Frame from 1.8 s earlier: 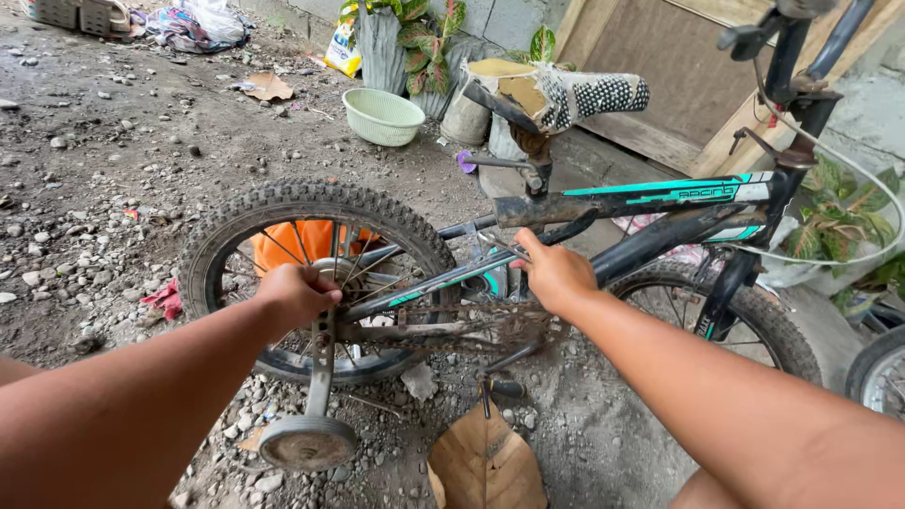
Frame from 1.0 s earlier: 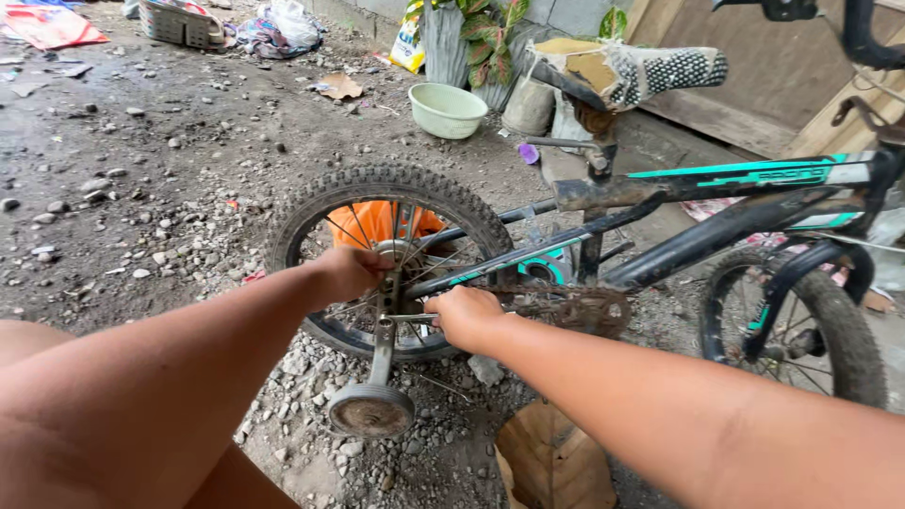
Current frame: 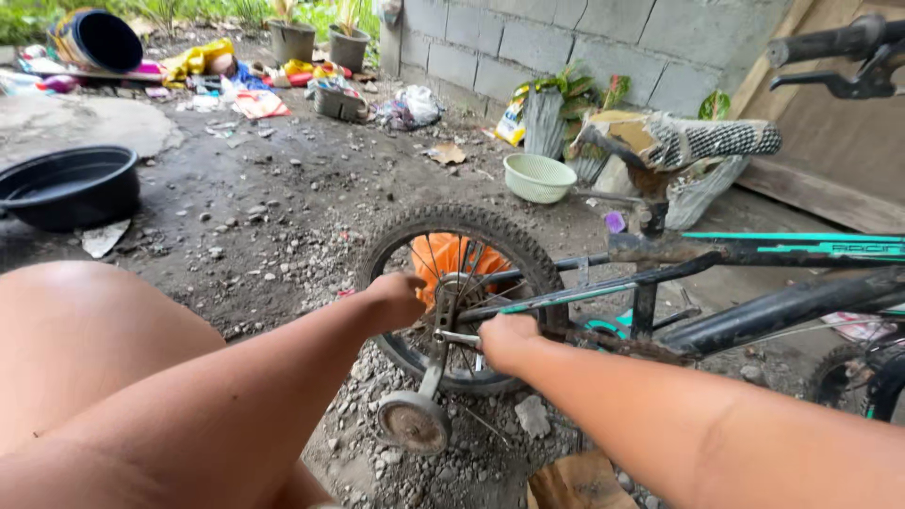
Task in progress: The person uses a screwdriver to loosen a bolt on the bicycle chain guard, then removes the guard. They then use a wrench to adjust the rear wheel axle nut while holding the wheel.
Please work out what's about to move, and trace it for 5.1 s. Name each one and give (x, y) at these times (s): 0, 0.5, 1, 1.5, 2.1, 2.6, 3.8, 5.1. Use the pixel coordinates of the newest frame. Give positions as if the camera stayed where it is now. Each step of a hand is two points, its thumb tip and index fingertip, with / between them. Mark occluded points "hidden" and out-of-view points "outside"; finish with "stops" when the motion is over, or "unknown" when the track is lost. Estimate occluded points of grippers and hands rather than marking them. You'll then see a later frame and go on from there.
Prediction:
silver wrench: (474, 341) (480, 350) (475, 361) (478, 368) (476, 359) (515, 358) (509, 321) (375, 304)
black and teal child's bicycle: (646, 290) (644, 297) (653, 305) (657, 309) (652, 306) (649, 299) (642, 294) (646, 302)
left hand: (417, 308)/(425, 285) (421, 307)/(430, 283) (442, 324)/(450, 314) (437, 325)/(442, 318) (430, 321)/(445, 316) (507, 382)/(517, 319) (492, 337)/(504, 322) (371, 286)/(368, 279)
right hand: (481, 351)/(490, 347) (488, 361)/(496, 364) (475, 363)/(507, 374) (479, 371)/(512, 388) (476, 362)/(515, 377) (527, 344)/(517, 354) (552, 313)/(563, 305) (527, 323)/(544, 315)

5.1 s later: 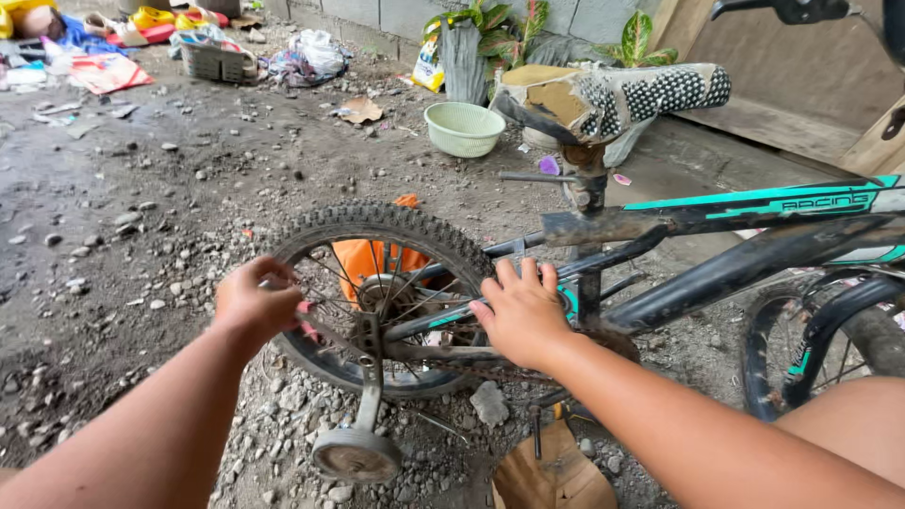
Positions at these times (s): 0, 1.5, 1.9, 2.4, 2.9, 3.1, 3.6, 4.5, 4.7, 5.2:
silver wrench: (301, 314) (317, 388) (319, 379) (323, 380) (320, 381) (326, 404) (338, 315) (286, 346) (283, 344) (291, 338)
left hand: (291, 296)/(287, 287) (309, 410)/(303, 406) (304, 388)/(308, 393) (324, 388)/(325, 387) (318, 388)/(318, 394) (318, 414)/(319, 421) (352, 320)/(355, 317) (307, 355)/(311, 356) (298, 349)/(318, 346) (294, 342)/(321, 343)
right hand: (472, 309)/(488, 297) (479, 310)/(493, 294) (473, 312)/(490, 299) (471, 309)/(489, 299) (469, 310)/(487, 299) (471, 311)/(487, 299) (471, 316)/(479, 278) (488, 327)/(491, 269) (489, 332)/(492, 270) (490, 338)/(493, 272)

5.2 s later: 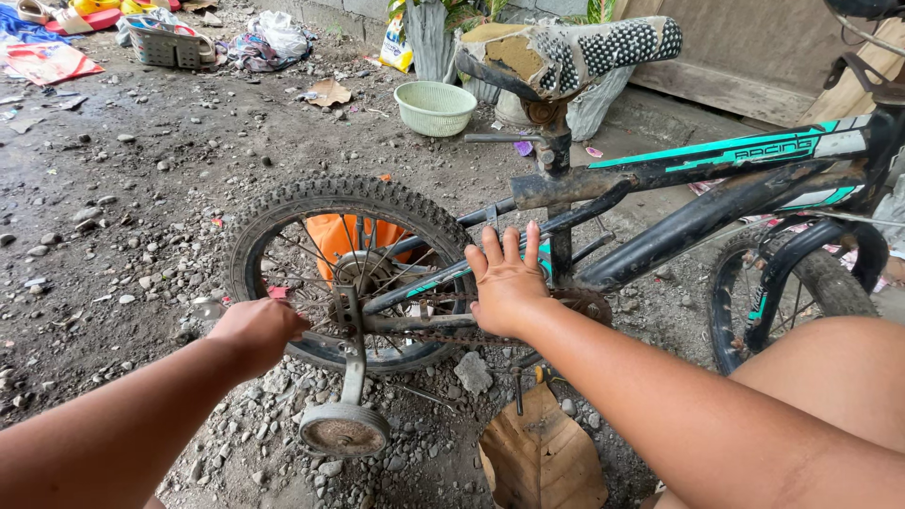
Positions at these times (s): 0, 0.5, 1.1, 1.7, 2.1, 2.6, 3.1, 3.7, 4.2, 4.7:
silver wrench: (277, 324) (276, 324) (275, 325) (302, 357) (294, 350) (273, 358) (300, 350) (288, 390) (268, 355) (260, 333)
left hand: (281, 328)/(308, 327) (288, 323)/(292, 331) (296, 331)/(297, 328) (290, 369)/(296, 369) (292, 349)/(303, 345) (257, 367)/(262, 372) (304, 356)/(303, 358) (287, 390)/(297, 389) (263, 365)/(299, 342) (282, 335)/(295, 326)

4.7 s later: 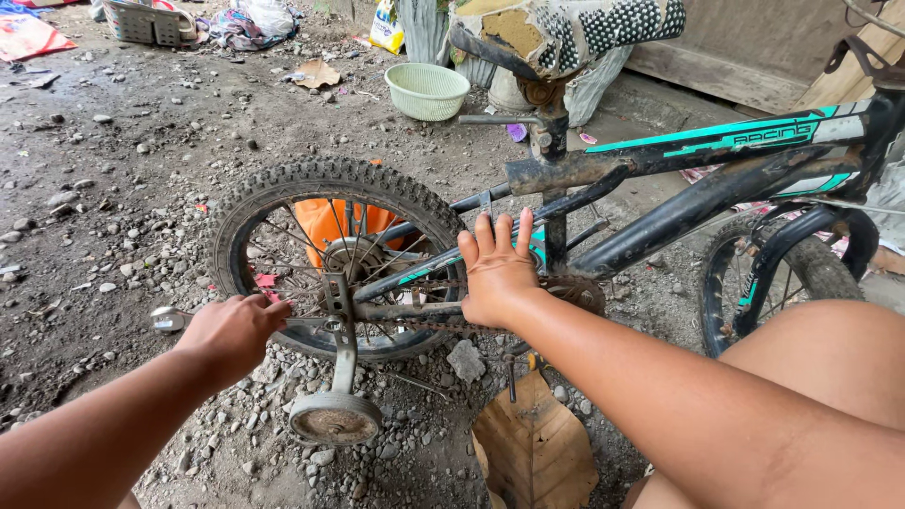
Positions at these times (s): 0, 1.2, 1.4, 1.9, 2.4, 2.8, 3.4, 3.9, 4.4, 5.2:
silver wrench: (249, 321) (254, 320) (267, 302) (291, 347) (295, 347) (286, 342) (265, 351) (274, 359) (284, 363) (277, 333)
left hand: (271, 323)/(285, 313) (268, 329)/(287, 329) (290, 315)/(282, 321) (298, 360)/(306, 356) (291, 352)/(294, 355) (288, 343)/(284, 355) (247, 358)/(260, 352) (276, 386)/(264, 362) (290, 372)/(284, 370) (283, 333)/(308, 322)

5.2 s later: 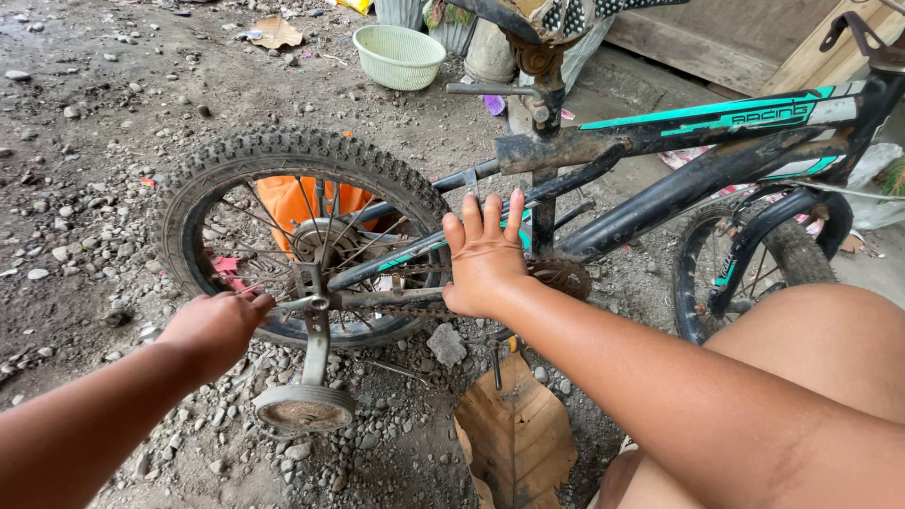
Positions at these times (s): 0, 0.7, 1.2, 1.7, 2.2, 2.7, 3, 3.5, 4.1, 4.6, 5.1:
silver wrench: (240, 317) (220, 305) (231, 273) (224, 280) (288, 343) (256, 332) (221, 319) (218, 303) (221, 293) (226, 300) (217, 301)
left hand: (247, 318)/(275, 305) (254, 314)/(248, 314) (268, 296)/(246, 296) (266, 298)/(245, 296) (296, 356)/(290, 353) (256, 340)/(258, 338) (222, 330)/(257, 310) (253, 307)/(246, 309) (226, 295)/(228, 302) (230, 308)/(247, 306) (200, 306)/(231, 301)

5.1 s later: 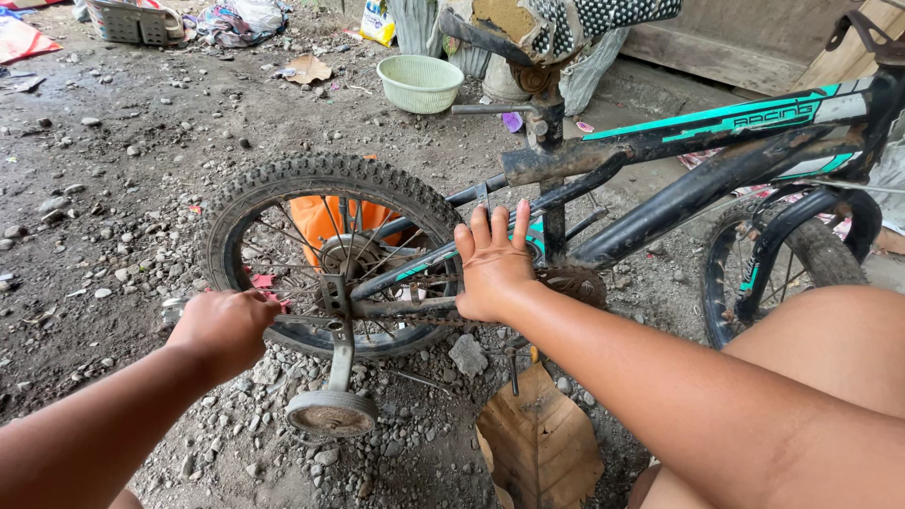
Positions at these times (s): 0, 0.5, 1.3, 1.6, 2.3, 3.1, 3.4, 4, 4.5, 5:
silver wrench: (254, 315) (257, 306) (252, 315) (253, 314) (258, 312) (313, 360) (287, 343) (258, 321) (252, 332) (257, 323)
left hand: (240, 320)/(268, 315) (259, 313)/(270, 315) (251, 326)/(273, 321) (279, 320)/(279, 324) (280, 321)/(283, 324) (322, 369)/(320, 362) (286, 343)/(290, 338) (282, 314)/(282, 318) (255, 339)/(282, 325) (276, 318)/(298, 314)

